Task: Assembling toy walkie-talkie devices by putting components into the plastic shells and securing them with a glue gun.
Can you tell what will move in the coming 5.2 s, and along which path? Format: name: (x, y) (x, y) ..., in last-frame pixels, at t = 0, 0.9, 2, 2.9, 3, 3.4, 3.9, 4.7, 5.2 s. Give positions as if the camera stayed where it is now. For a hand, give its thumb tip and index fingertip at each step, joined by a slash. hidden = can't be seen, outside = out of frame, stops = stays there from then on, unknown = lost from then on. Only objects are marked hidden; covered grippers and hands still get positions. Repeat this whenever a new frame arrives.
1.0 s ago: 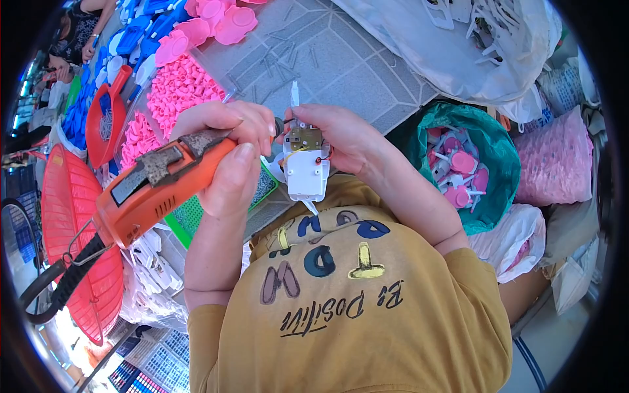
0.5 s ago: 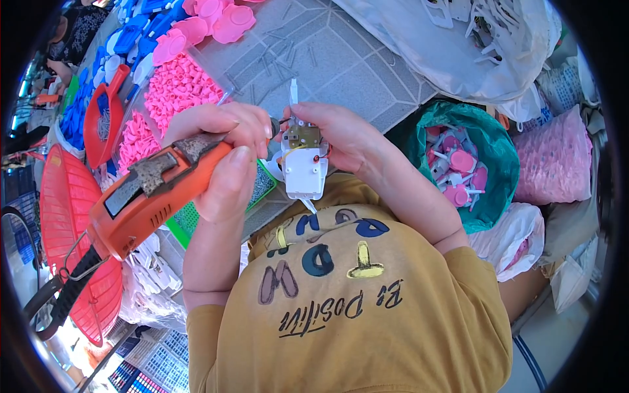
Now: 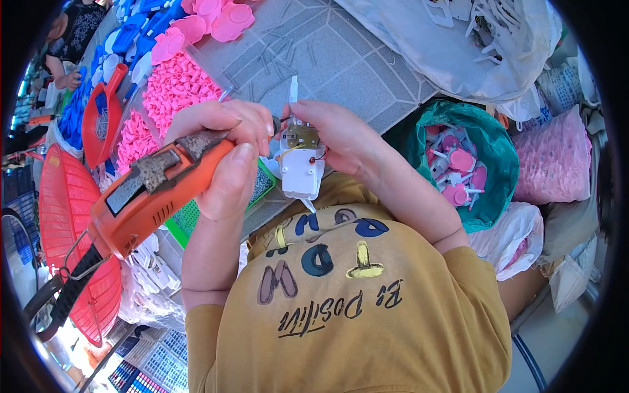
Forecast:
orange electric screwdriver: (157, 192) (172, 187) (122, 308) stops
white walkie-talkie shell with circuit board: (302, 157) (300, 158) (314, 99) (344, 85) (342, 84) (339, 81) (345, 59) (335, 93) (293, 127)
white walkie-talkie cover with speaker: (276, 165) hidden (280, 86) (307, 92) (305, 90) (299, 91) (302, 104) (349, 145) (309, 171)
left hand: (244, 156)/(225, 114) (269, 139)/(243, 122) (325, 133)/(311, 116) (291, 102)/(309, 59) (293, 101)/(309, 58) (291, 106)/(304, 80) (299, 115)/(306, 92) (303, 119)/(295, 89) (182, 103)/(174, 99)
right hand: (293, 105)/(282, 115) (295, 106)/(282, 116) (322, 72)/(297, 69) (354, 57)/(330, 47) (353, 57)/(328, 46) (340, 84)/(328, 43) (340, 86)/(329, 33) (328, 93)/(321, 71) (288, 130)/(274, 103)

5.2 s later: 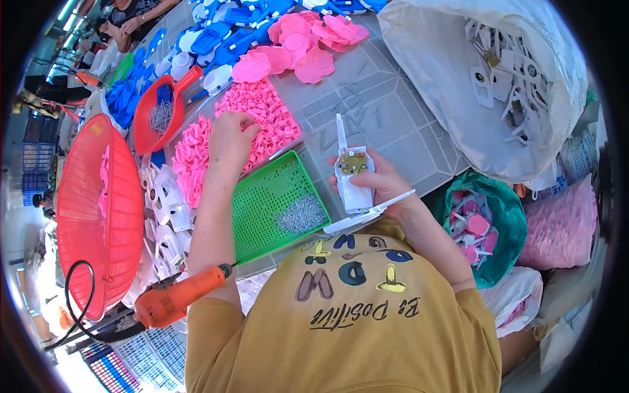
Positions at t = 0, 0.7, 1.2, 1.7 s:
left hand: (254, 126)/(246, 120) (272, 128)/(269, 119) (272, 131)/(275, 122) (335, 153)/(342, 146)

